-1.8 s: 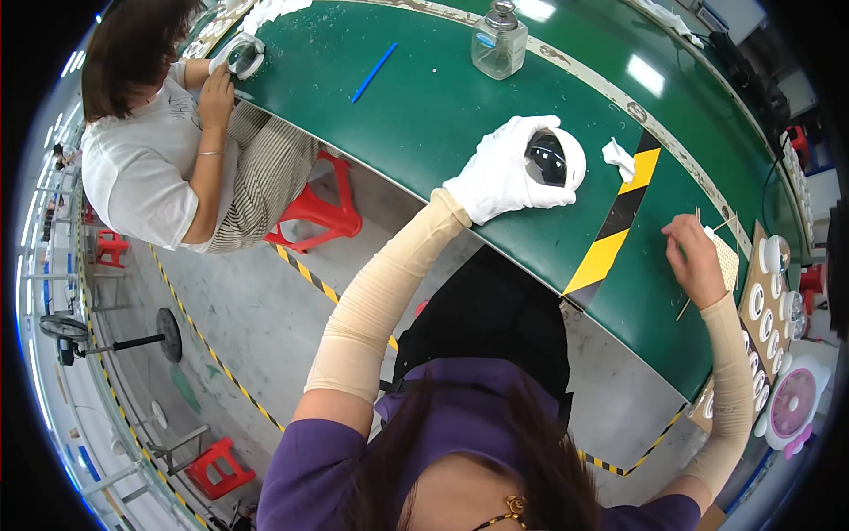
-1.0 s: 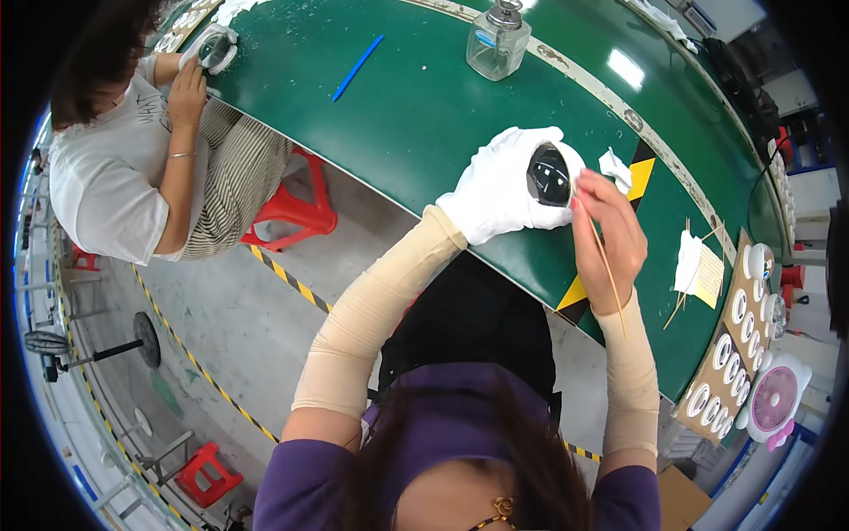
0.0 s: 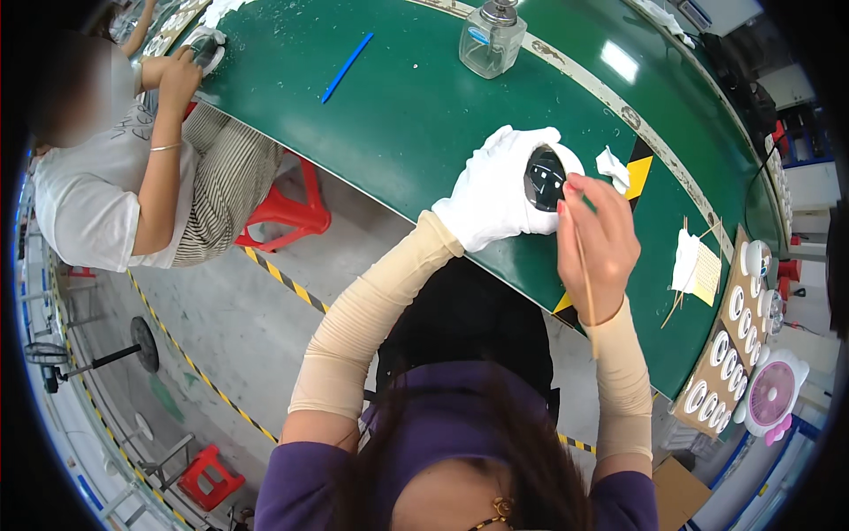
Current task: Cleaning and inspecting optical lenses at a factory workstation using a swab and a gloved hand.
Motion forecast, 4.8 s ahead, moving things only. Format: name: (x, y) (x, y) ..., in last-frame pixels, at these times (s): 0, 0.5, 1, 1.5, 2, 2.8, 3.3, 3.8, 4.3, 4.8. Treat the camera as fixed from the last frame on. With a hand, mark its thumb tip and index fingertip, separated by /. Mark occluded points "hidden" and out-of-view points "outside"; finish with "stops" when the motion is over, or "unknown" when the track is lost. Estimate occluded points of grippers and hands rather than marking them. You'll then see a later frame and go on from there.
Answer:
thin wooden swab stick: (582, 268) (636, 247) (613, 261) (597, 277) (599, 264) (626, 250) (623, 232) (622, 262) (603, 262) (605, 271)
right hand: (570, 203)/(570, 195) (600, 199)/(594, 183) (578, 211)/(583, 213) (571, 218)/(577, 221) (571, 203)/(581, 213) (574, 192)/(581, 192) (609, 199)/(598, 190) (584, 209)/(587, 230) (576, 192)/(587, 214) (574, 204)/(587, 225)

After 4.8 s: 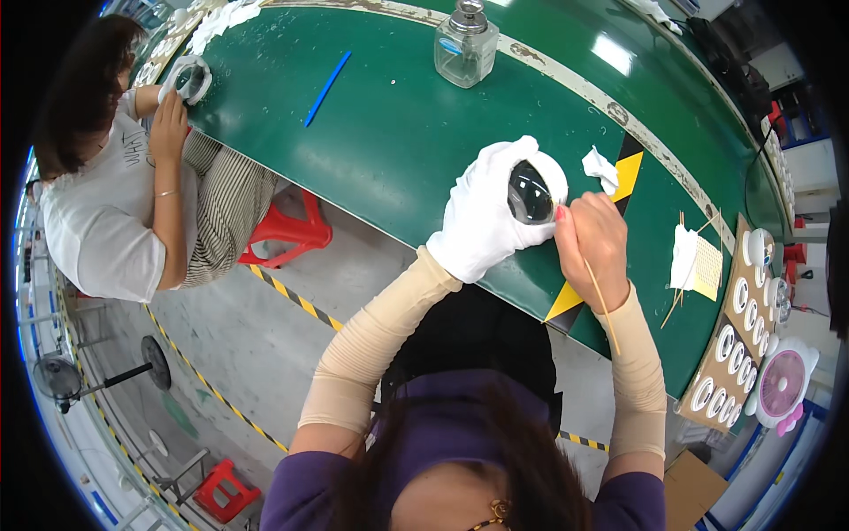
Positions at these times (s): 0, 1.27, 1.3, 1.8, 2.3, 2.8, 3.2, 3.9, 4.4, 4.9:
thin wooden swab stick: (592, 275) (634, 310) (625, 313) (623, 327) (612, 322) (613, 293) (601, 259) (593, 261) (587, 271) (575, 258)
left hand: (552, 222)/(526, 144) (568, 285)/(556, 268) (566, 286)/(553, 269) (553, 332)/(569, 281) (552, 287)/(544, 273) (547, 263)/(540, 247) (562, 241)/(517, 131) (552, 228)/(529, 142) (547, 221)/(531, 144) (551, 230)/(528, 144)
right hand: (556, 209)/(571, 230) (572, 255)/(560, 293) (571, 257)/(559, 290) (557, 292)/(552, 333) (573, 290)/(567, 309) (574, 270)/(571, 276) (569, 219)/(581, 241) (563, 218)/(574, 244) (562, 233)/(572, 256) (549, 214)/(556, 236)

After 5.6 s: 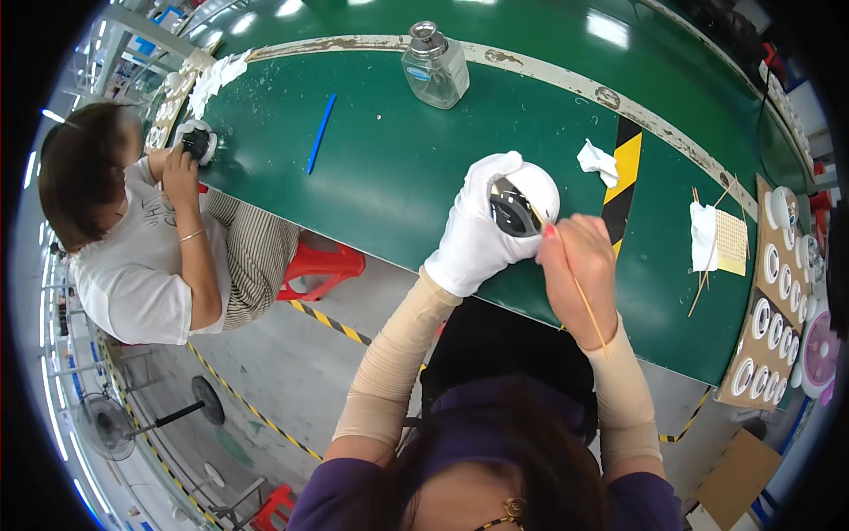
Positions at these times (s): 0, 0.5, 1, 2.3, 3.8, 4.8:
thin wooden swab stick: (573, 276) (568, 269) (574, 286) (574, 298) (635, 256) (623, 239)
left hand: (547, 236)/(512, 159) (545, 233)/(511, 156) (549, 229)/(511, 152) (541, 228)/(530, 166) (553, 228)/(509, 146) (557, 226)/(508, 147)
right hand: (551, 229)/(555, 258) (544, 217)/(549, 245) (540, 223)/(550, 249) (540, 231)/(549, 250) (617, 191)/(606, 165) (589, 226)/(575, 210)

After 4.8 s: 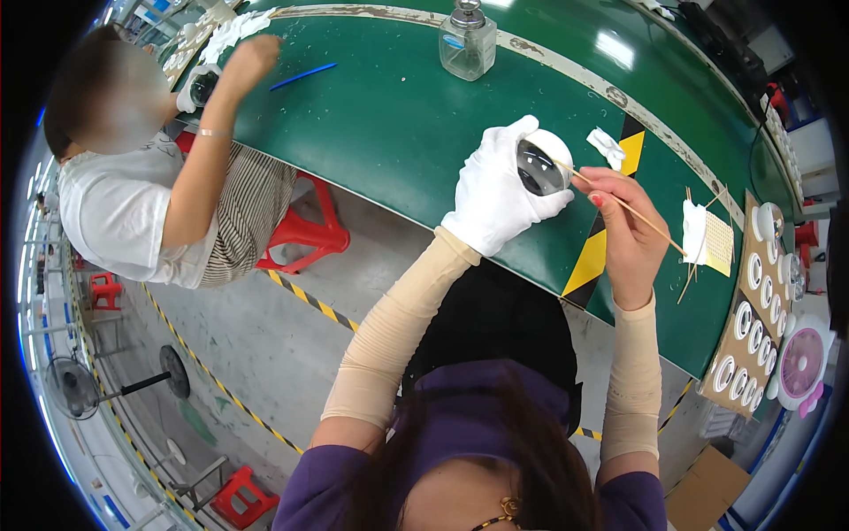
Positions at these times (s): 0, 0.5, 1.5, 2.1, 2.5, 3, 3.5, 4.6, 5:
thin wooden swab stick: (629, 208) (560, 180) (640, 137) (624, 219) (594, 233) (581, 192) (572, 209) (620, 219) (609, 234)
right hand: (599, 193)/(586, 179) (564, 172)/(564, 157) (637, 107)/(607, 125) (597, 199)/(586, 187) (568, 188)/(562, 177) (565, 156)/(565, 146) (563, 159)/(566, 158) (593, 202)/(588, 192) (587, 201)/(581, 188)

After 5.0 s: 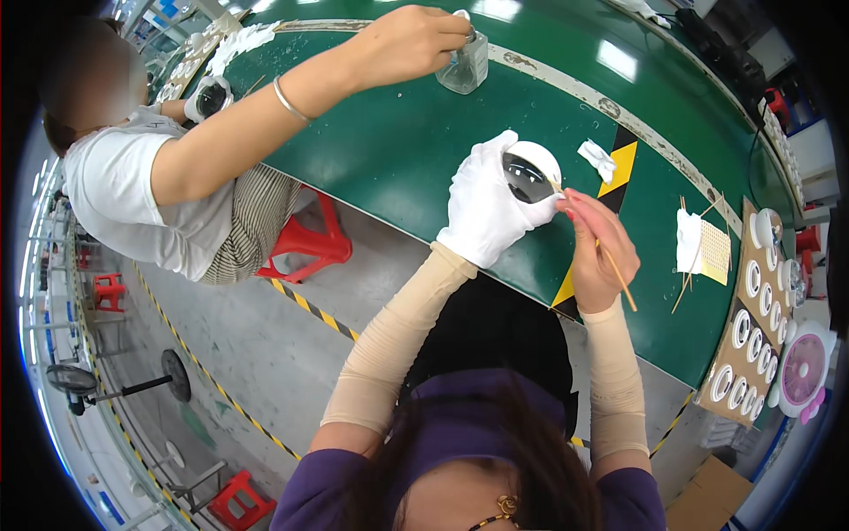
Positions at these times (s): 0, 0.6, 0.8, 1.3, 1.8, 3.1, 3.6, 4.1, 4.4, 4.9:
thin wooden swab stick: (598, 243) (594, 246) (573, 225) (589, 252) (582, 245) (594, 232) (584, 233) (586, 230) (583, 231) (578, 227)
left hand: (553, 204)/(505, 134) (550, 204)/(502, 136) (550, 208)/(502, 137) (548, 209)/(502, 135) (549, 210)/(506, 137) (552, 215)/(529, 133) (558, 204)/(517, 135) stops
right hand: (576, 210)/(570, 198) (572, 211)/(568, 198) (556, 201)/(552, 187) (564, 216)/(563, 204) (558, 205)/(557, 190) (551, 186)/(548, 176) (543, 180)/(546, 175) stops

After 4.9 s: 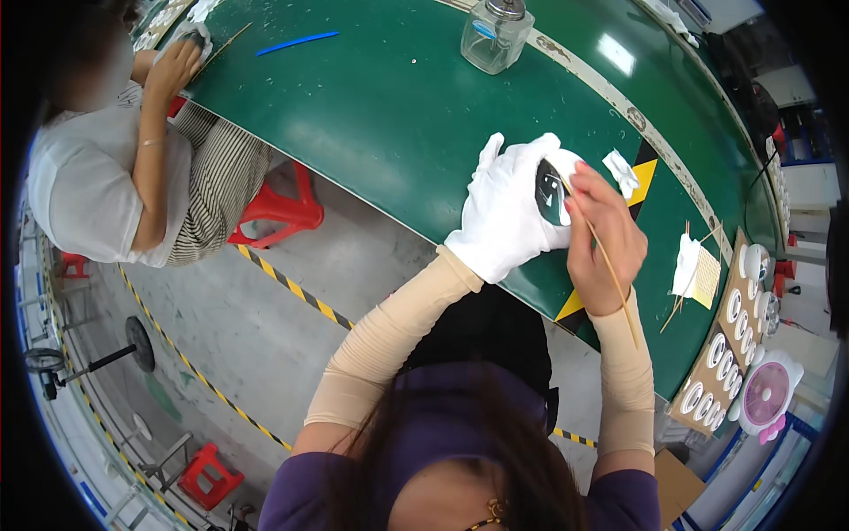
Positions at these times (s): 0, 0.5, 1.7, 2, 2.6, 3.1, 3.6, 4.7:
white dome housing with dark lens: (557, 186) (563, 184) (559, 184) (555, 180) (559, 168) (551, 174) (550, 181) (556, 183)
thin wooden swab stick: (605, 255) (617, 264) (619, 265) (625, 247) (689, 205) (644, 243) (603, 287) (587, 292)
left hand: (572, 219)/(548, 136) (576, 218)/(550, 137) (572, 219)/(547, 134) (573, 216)/(547, 136) (569, 219)/(540, 129) (554, 220)/(543, 124) (557, 221)/(547, 132) (570, 220)/(550, 140)
right hand: (569, 197)/(580, 200) (574, 203)/(586, 205) (575, 202)/(582, 206) (567, 185)/(577, 187) (631, 190)/(625, 178) (614, 228)/(616, 216) (578, 238)/(586, 236) (576, 233)/(587, 224)

